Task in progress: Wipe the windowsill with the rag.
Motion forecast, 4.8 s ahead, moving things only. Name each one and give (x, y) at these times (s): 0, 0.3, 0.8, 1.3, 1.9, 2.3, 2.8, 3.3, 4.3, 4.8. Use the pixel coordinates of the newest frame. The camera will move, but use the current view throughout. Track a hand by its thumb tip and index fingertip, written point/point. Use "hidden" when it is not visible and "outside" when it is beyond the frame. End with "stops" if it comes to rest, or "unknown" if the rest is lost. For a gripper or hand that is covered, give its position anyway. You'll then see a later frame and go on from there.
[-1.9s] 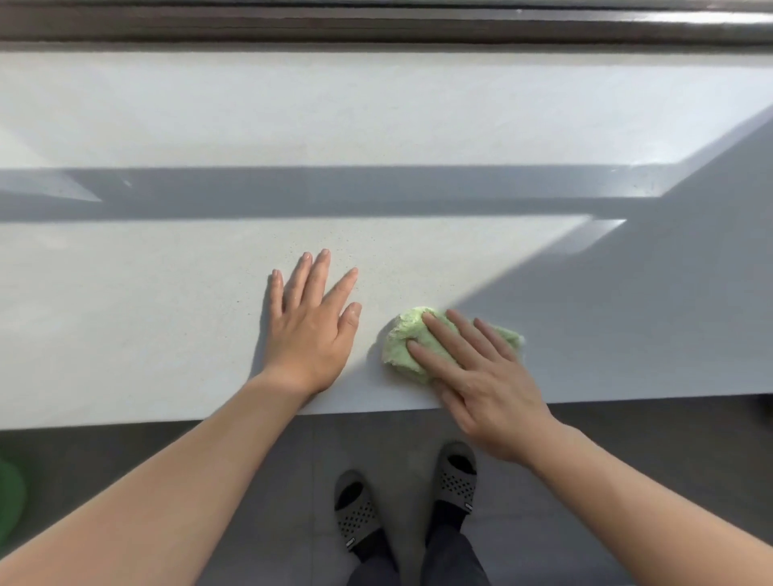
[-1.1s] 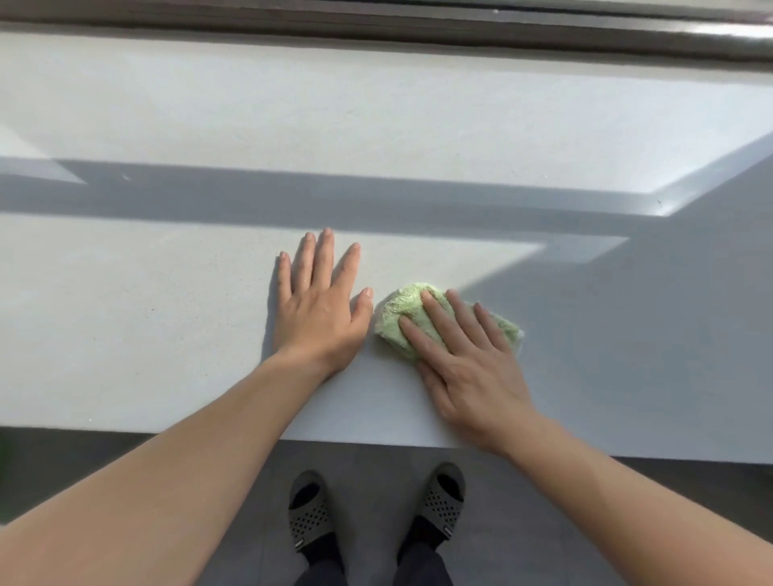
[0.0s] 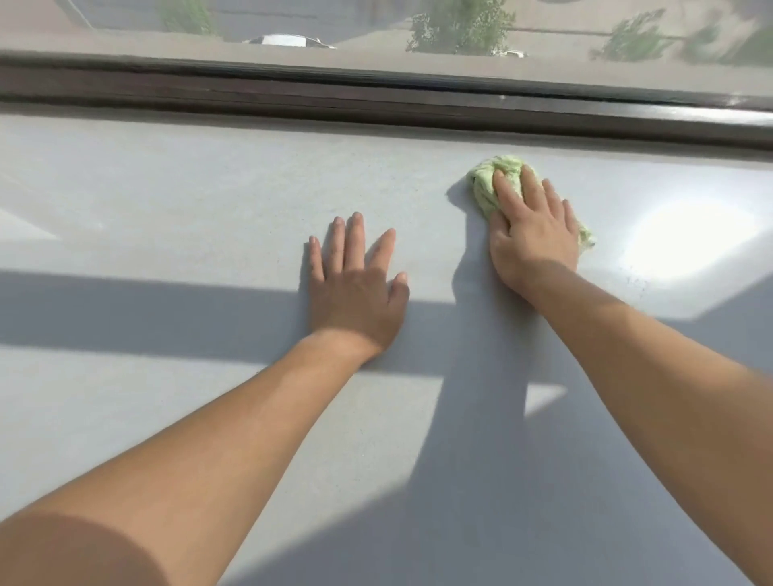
light green rag: (517, 197) (463, 188) (542, 165) (548, 211) (548, 300) (521, 377) (572, 410) (586, 484) (674, 418) (638, 383)
left hand: (394, 272)/(385, 226) (398, 277)/(386, 230) (390, 280)/(377, 233) (390, 299)/(377, 252) (385, 298)/(373, 258) (420, 430)/(407, 372) (425, 417)/(409, 358) (419, 420)/(403, 360) (555, 402)/(533, 349) (566, 398)/(540, 344)
right hand: (500, 214)/(499, 176) (452, 210)/(440, 177) (528, 179)/(527, 146) (522, 227)/(526, 190) (536, 328)/(526, 284) (515, 415)/(493, 367) (557, 447)/(537, 394) (564, 523)/(553, 460) (650, 452)/(641, 393) (628, 428)/(602, 376)

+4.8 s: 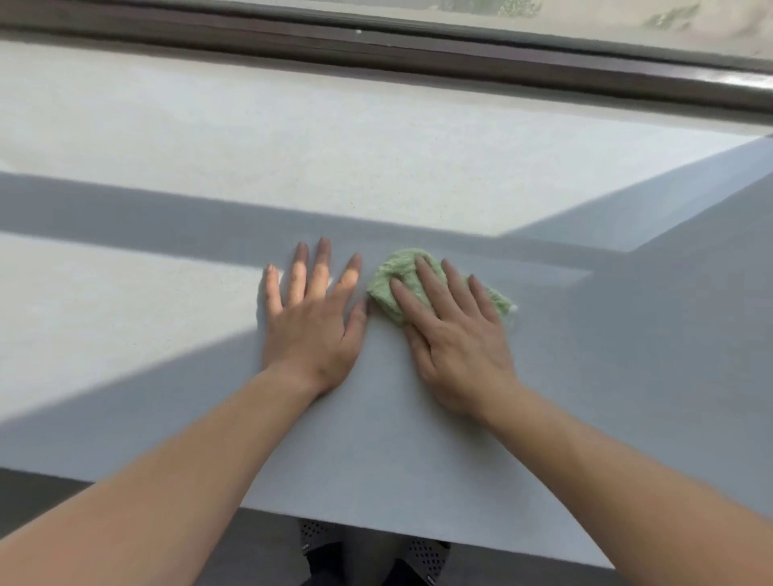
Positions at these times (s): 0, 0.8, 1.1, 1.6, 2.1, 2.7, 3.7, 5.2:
light green rag: (426, 289) (439, 150) (469, 110) (550, 138) (520, 191) (591, 207) (539, 387) (644, 406)
left hand: (360, 297)/(352, 253) (392, 209)/(381, 172) (404, 223)/(392, 180) (411, 237)/(398, 192) (422, 231)/(407, 187) (451, 273)/(435, 242) (463, 326)/(456, 281) (546, 320)/(535, 276)
right hand: (411, 327)/(398, 282) (424, 170)/(419, 136) (447, 123)/(447, 92) (527, 149)/(532, 117) (510, 218)/(498, 189) (571, 228)/(572, 189) (515, 423)/(511, 368) (636, 438)/(612, 388)

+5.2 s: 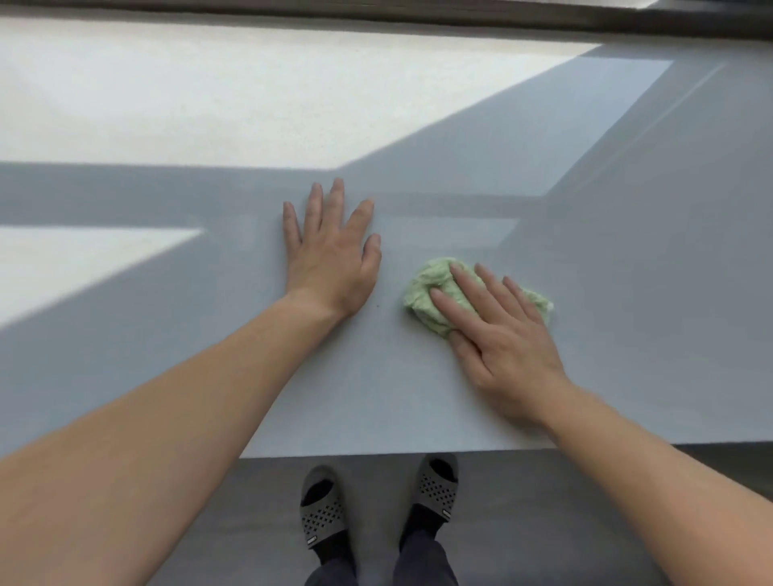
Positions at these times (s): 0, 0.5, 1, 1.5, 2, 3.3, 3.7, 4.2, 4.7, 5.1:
light green rag: (463, 298) (473, 167) (460, 107) (442, 56) (499, 58) (474, 212) (479, 241) (475, 315) (532, 350) (545, 384)
left hand: (372, 234)/(364, 196) (371, 226)/(354, 185) (370, 222)/(351, 194) (390, 147)/(372, 110) (389, 152)/(370, 114) (415, 268)/(392, 226) (407, 261)/(386, 218) (398, 261)/(380, 214) (450, 308)/(439, 265) (446, 316)/(441, 267)
right hand: (458, 328)/(437, 287) (462, 193)/(448, 155) (444, 122)/(438, 86) (418, 70)/(419, 39) (482, 70)/(483, 41) (466, 246)/(448, 207) (467, 274)/(451, 233) (475, 352)/(448, 312) (529, 382)/(505, 339) (541, 416)/(517, 371)

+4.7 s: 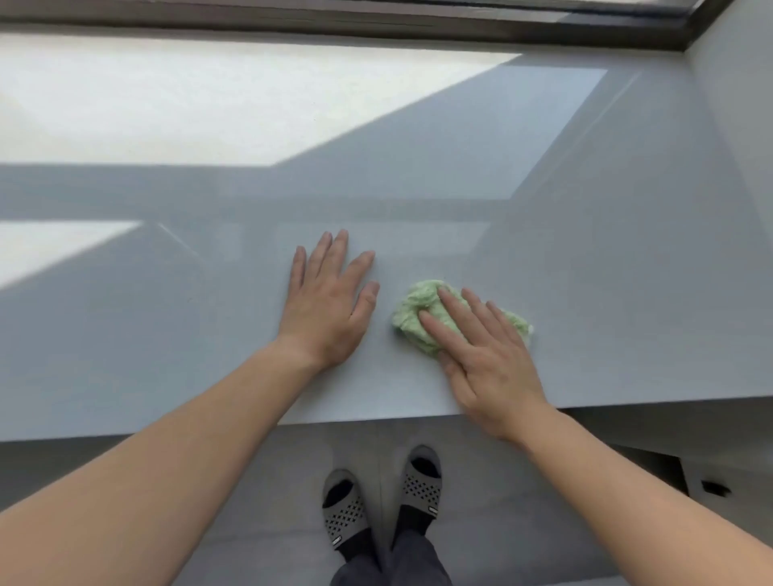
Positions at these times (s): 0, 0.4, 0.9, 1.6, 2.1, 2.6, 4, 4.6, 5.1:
light green rag: (449, 319) (460, 349) (545, 286) (510, 244) (489, 182) (495, 107) (505, 85) (531, 141) (556, 178)
left hand: (371, 282)/(366, 246) (371, 291)/(368, 248) (416, 256)/(407, 217) (431, 218)/(414, 180) (433, 214)/(415, 178) (425, 139)/(410, 102) (422, 136)/(413, 104) (433, 151)/(414, 116) (466, 250)/(447, 227)
right hand: (448, 350)/(425, 310) (458, 379)/(436, 339) (528, 312)/(524, 270) (499, 274)/(483, 239) (484, 207)/(465, 176) (486, 125)/(476, 95) (490, 101)/(488, 74) (525, 162)/(514, 133) (543, 197)/(534, 164)

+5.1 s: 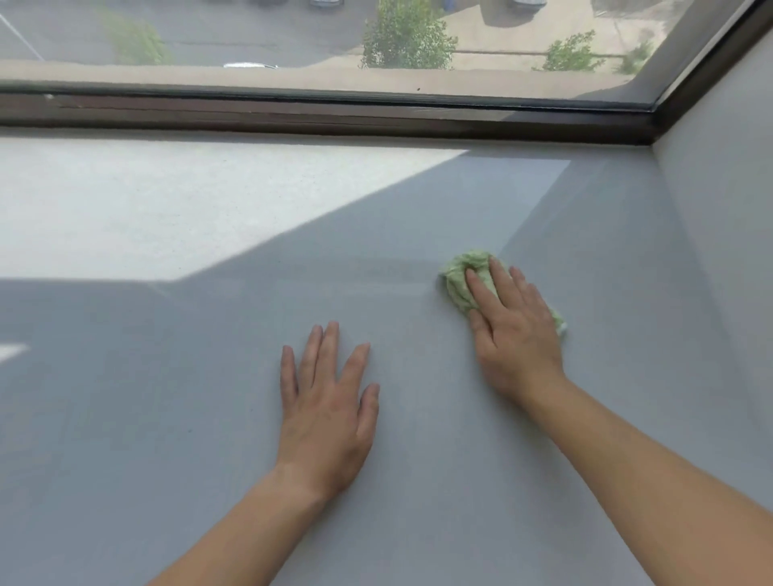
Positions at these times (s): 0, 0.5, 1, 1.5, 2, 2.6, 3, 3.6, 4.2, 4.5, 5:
light green rag: (490, 291) (511, 335) (538, 413) (508, 508) (567, 510) (598, 350) (575, 318) (580, 191) (525, 163) (598, 164) (588, 214)
left hand: (370, 385)/(362, 345) (398, 388)/(381, 334) (409, 397)/(399, 348) (422, 471)/(407, 406) (479, 440)/(462, 377) (507, 385)/(481, 331) (505, 383)/(477, 336) (510, 233)/(492, 203) (509, 235)/(491, 199) (505, 237)/(486, 199) (507, 247)/(487, 207)
right hand: (475, 312)/(468, 272) (494, 355)/(490, 312) (515, 436)/(512, 384) (487, 544)/(478, 481) (546, 549)/(534, 484) (592, 378)/(574, 334) (569, 345)/(550, 305) (562, 201)/(563, 169) (518, 183)/(505, 155) (581, 176)/(583, 148) (578, 235)/(567, 204)

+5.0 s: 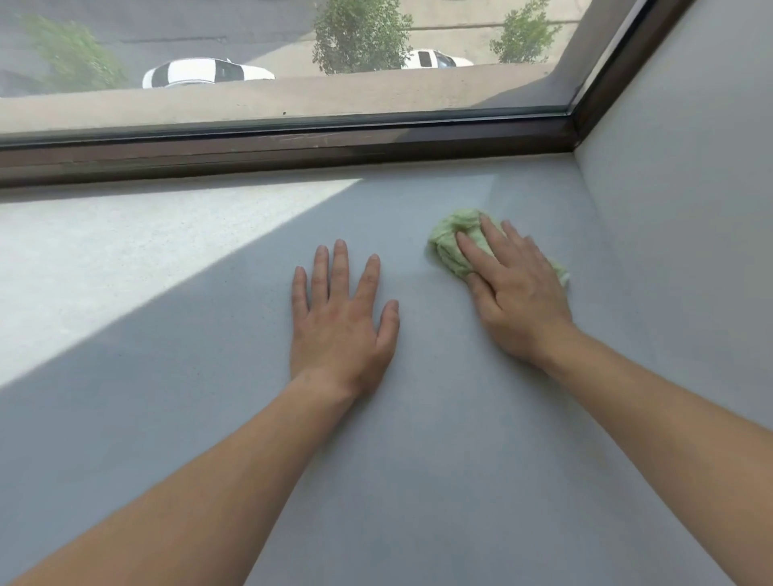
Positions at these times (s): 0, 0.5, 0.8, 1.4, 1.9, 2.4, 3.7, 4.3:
light green rag: (484, 249) (515, 313) (505, 417) (631, 551) (672, 502) (580, 221) outside outside
left hand: (389, 302)/(369, 252) (414, 324)/(397, 280) (443, 435)/(426, 383) (505, 500)/(478, 429) (487, 436)/(464, 387) (473, 296)/(455, 251) outside outside
right hand: (475, 274)/(462, 236) (508, 342)/(491, 298) (493, 460)/(474, 405) outside/(601, 530) (656, 534)/(642, 469) (560, 230)/(568, 195) outside outside

